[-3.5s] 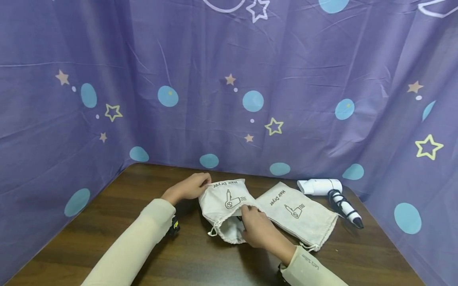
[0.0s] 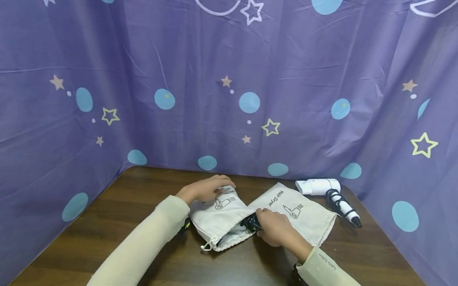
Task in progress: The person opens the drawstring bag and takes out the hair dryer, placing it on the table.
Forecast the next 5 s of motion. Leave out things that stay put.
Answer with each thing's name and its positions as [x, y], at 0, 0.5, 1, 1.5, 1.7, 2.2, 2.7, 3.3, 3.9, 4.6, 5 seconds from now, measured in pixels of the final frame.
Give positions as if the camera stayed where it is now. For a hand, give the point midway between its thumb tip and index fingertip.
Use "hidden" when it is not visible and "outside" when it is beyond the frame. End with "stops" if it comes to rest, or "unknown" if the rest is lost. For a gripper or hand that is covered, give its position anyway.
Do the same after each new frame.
white drawstring bag: [223, 218] [223, 220] [221, 220] [216, 220] [216, 220] [219, 222] [218, 223] [210, 219] [213, 221] [204, 222] [206, 223]
dark teal hair dryer: [250, 222] [250, 222] [250, 221] [247, 218] [248, 217] [249, 218] [248, 218] [244, 214] stops
left hand: [223, 189] [221, 193] [220, 190] [208, 190] [210, 192] [220, 195] [219, 194] [209, 194] [215, 196] [205, 197] [215, 203]

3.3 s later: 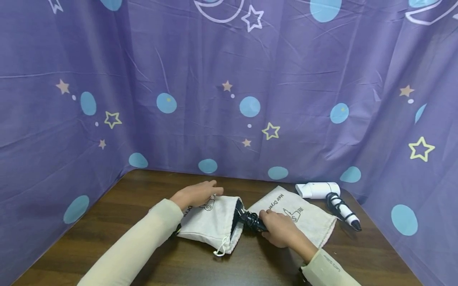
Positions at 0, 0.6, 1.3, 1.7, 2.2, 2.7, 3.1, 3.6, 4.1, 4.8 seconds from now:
white drawstring bag: [210, 222] [213, 223] [205, 225] [207, 225] [200, 212] [197, 213] [195, 209] [199, 203] stops
dark teal hair dryer: [245, 217] [246, 216] [242, 215] [242, 215] [242, 214] [242, 212] [242, 208] [242, 208] [253, 197] [246, 191]
left hand: [210, 196] [216, 199] [206, 199] [216, 205] [218, 239] [213, 235] [210, 226] [205, 221] [199, 223] [200, 231]
right hand: [257, 228] [258, 228] [259, 228] [259, 227] [258, 227] [256, 224] [257, 220] [263, 214] [276, 203] [268, 201]

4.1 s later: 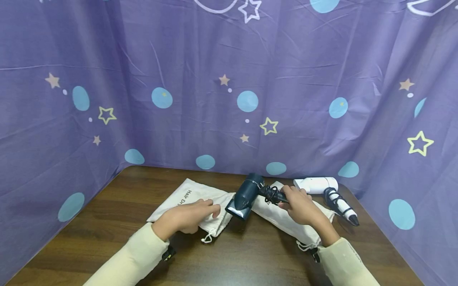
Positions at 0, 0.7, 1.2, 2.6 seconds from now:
dark teal hair dryer: [251, 193] [244, 187] [237, 176] [228, 178]
left hand: [197, 220] [197, 228] [199, 224] [198, 232]
right hand: [274, 199] [266, 197] [253, 186] [237, 194]

